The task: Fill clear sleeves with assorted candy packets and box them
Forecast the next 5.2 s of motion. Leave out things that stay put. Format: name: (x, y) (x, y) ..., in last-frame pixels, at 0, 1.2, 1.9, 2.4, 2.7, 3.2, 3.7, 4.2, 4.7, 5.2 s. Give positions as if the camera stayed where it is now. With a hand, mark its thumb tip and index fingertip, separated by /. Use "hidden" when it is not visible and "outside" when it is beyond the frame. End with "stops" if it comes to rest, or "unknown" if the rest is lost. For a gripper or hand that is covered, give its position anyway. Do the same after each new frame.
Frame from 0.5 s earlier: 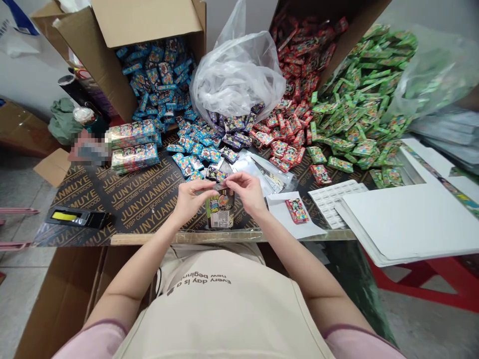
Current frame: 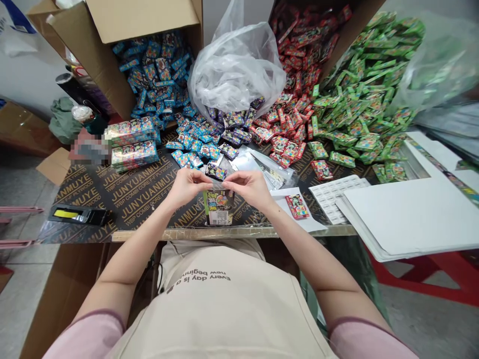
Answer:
clear sleeve with printed card: (219, 204) (219, 205) (164, 205) (152, 208) (152, 208) (169, 203) (183, 203) (188, 197) (188, 198) (177, 201)
blue candy packet: (189, 176) (189, 176) (190, 180) (195, 189) (194, 207) (207, 199) (212, 203) (208, 190) hidden hidden
purple candy packet: (216, 172) (216, 172) (216, 172) (216, 172) (216, 172) (216, 172) (216, 172) (216, 172) (221, 169) (219, 191)
left hand: (215, 186)/(213, 187) (211, 189)/(216, 191) (149, 209)/(135, 200) (193, 193)/(185, 181) (194, 194)/(188, 182) (186, 216)/(190, 186) (199, 215)/(200, 180) (205, 206)/(201, 173) (211, 197)/(205, 177) (214, 192)/(212, 188)
right hand: (222, 183)/(223, 185) (228, 191)/(222, 186) (190, 187)/(192, 166) (196, 203)/(199, 177) (201, 219)/(196, 195) (208, 212)/(210, 188) (211, 217)/(211, 189) (211, 195)/(208, 180) (222, 172)/(224, 162) (220, 203)/(222, 176)

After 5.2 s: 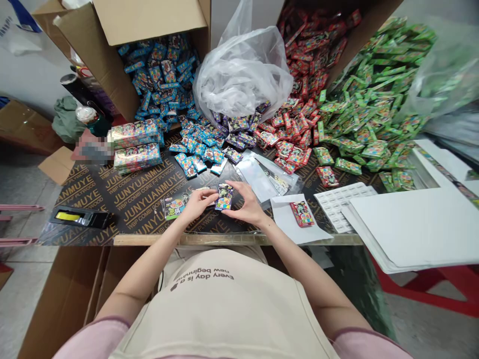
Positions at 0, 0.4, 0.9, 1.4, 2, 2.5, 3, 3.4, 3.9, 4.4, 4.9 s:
clear sleeve with printed card: (181, 205) (190, 202) (200, 198) (204, 201) (188, 207) (196, 203) (200, 201) (204, 198) (205, 201) (192, 203) (192, 203)
red candy packet: (266, 138) (266, 138) (266, 138) (272, 134) (222, 197) (230, 202) (225, 200) hidden hidden hidden hidden
green candy packet: (323, 156) (323, 156) (323, 156) (323, 156) (323, 156) (323, 156) (323, 156) (323, 156) (328, 151) (251, 185) (229, 204)
left hand: (219, 198)/(216, 192) (202, 213)/(204, 182) (206, 209)/(204, 178) (211, 209)/(209, 182) (223, 192)/(222, 197) (205, 216)/(203, 185) (205, 215)/(202, 181) (214, 208)/(209, 178) (216, 207)/(217, 186) (239, 184)/(238, 187) (226, 197)/(226, 198)
right hand: (224, 208)/(227, 181) (222, 210)/(220, 187) (235, 185)/(238, 168) (276, 139)/(273, 132) (220, 213)/(224, 180) (227, 214)/(227, 189) (223, 214)/(225, 183) (243, 189)/(246, 172) (326, 153)/(339, 146) (262, 183)/(249, 186) (232, 214)/(232, 187)

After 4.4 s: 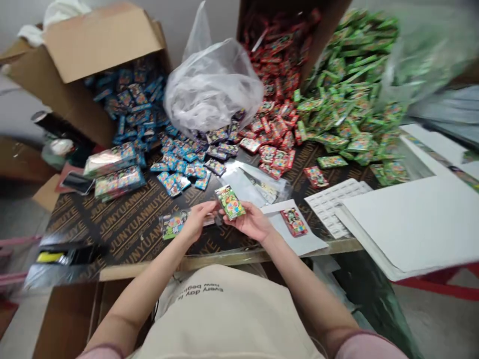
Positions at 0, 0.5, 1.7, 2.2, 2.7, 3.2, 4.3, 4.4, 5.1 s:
clear sleeve with printed card: (182, 222) (182, 222) (210, 227) (216, 231) (214, 234) (217, 239) (207, 228) stops
green candy packet: (230, 202) (208, 228) (202, 208) hidden hidden hidden hidden hidden hidden
white label sheet: (293, 230) (293, 230) (293, 230) (293, 230) (293, 230) (293, 230) (286, 229) (291, 225) (260, 215)
red candy packet: (294, 221) (294, 221) (294, 221) (294, 221) (294, 221) (294, 221) (318, 228) (325, 222) (337, 244)
left hand: (214, 206)/(216, 207) (202, 222)/(205, 221) (185, 211)/(197, 212) (200, 209)/(202, 202) (208, 214)/(204, 210) (210, 221)/(207, 221) (263, 208)/(267, 209) (264, 218)/(269, 219) (250, 231)/(235, 218)
right hand: (239, 202)/(227, 205) (211, 240)/(205, 212) (209, 201)/(214, 194) (223, 204)/(230, 194) (221, 210)/(220, 206) (221, 217)/(220, 216) (320, 215)/(324, 209) (339, 215)/(317, 208) (276, 237)/(273, 214)

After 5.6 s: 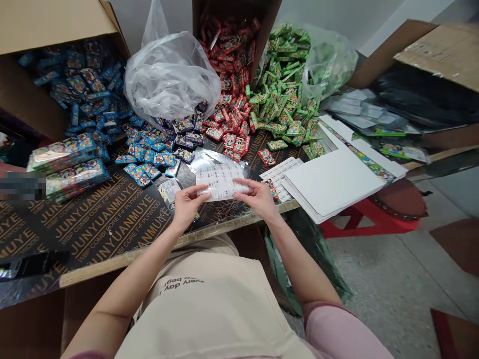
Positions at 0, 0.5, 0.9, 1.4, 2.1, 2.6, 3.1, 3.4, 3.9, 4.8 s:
clear sleeve with printed card: (171, 193) (171, 193) (171, 193) (171, 193) (171, 193) (171, 193) (171, 193) (171, 193) (171, 193) (179, 204)
white label sheet: (221, 182) (221, 191) (223, 208) (226, 206) (231, 203) (232, 205) (231, 206) (231, 206) (235, 202) (230, 203)
red candy packet: (272, 190) (272, 190) (272, 190) (265, 185) (240, 187) (246, 189) stops
left hand: (211, 195)/(208, 187) (208, 188)/(203, 183) (209, 193)/(202, 195) (214, 192)/(207, 193) (222, 192)/(216, 193) (222, 194)/(215, 194) (218, 191)/(216, 194) (215, 190)/(214, 193) (187, 180)/(189, 178) (177, 180)/(175, 182)
right hand: (231, 195)/(231, 181) (235, 190)/(234, 191) (235, 189)/(237, 193) (254, 185)/(260, 179) (233, 191)/(234, 179) (224, 187)/(223, 180) (218, 191)/(208, 181) (218, 190)/(210, 179) (221, 189)/(217, 179) (186, 174)/(196, 153)

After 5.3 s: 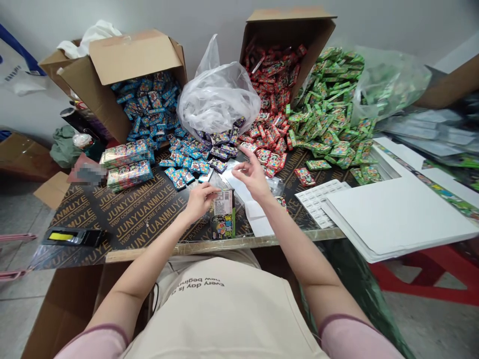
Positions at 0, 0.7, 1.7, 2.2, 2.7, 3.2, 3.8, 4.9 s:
clear sleeve with printed card: (223, 211) (221, 212) (197, 211) (190, 214) (187, 217) (186, 218) (146, 186) (123, 171)
clear sleeve with printed card: (242, 187) (242, 187) (242, 187) (242, 187) (242, 187) (242, 187) (242, 187) (243, 177)
left hand: (216, 194)/(221, 192) (221, 194)/(216, 196) (194, 197)/(189, 186) (192, 199)/(192, 198) (190, 204)/(191, 206) (193, 204)/(190, 204) (151, 191)/(151, 184) (184, 197)/(183, 187)
right hand: (229, 173)/(237, 150) (219, 191)/(215, 167) (204, 199)/(209, 171) (199, 195)/(199, 180) (195, 188)/(198, 188) (185, 200)/(194, 202) (222, 178)/(222, 177) (244, 175)/(249, 173)

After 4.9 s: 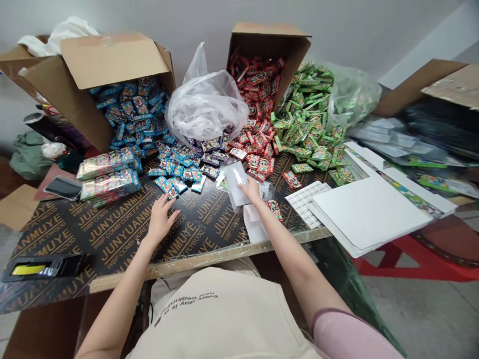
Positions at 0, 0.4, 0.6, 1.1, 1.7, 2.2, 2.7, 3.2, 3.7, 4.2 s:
clear sleeve with printed card: (236, 183) (188, 199) (189, 217) (193, 231) (193, 219) (199, 216) (194, 218) (197, 210) (208, 217) (207, 228)
left hand: (178, 209)/(176, 198) (188, 195)/(199, 186) (184, 205)/(201, 202) (200, 222)/(204, 216) (186, 203)/(179, 216) (192, 207)/(193, 213) (182, 202)/(186, 210) (196, 215)/(192, 211) (203, 217)/(201, 211) (197, 209)/(199, 207)
right hand: (237, 182)/(242, 179) (194, 211)/(183, 200) (193, 200)/(193, 187) (199, 219)/(194, 207) (198, 221)/(195, 210) (200, 215)/(200, 202) (195, 212)/(192, 207) (204, 219)/(201, 210) (208, 206)/(209, 198) (210, 204)/(209, 201)

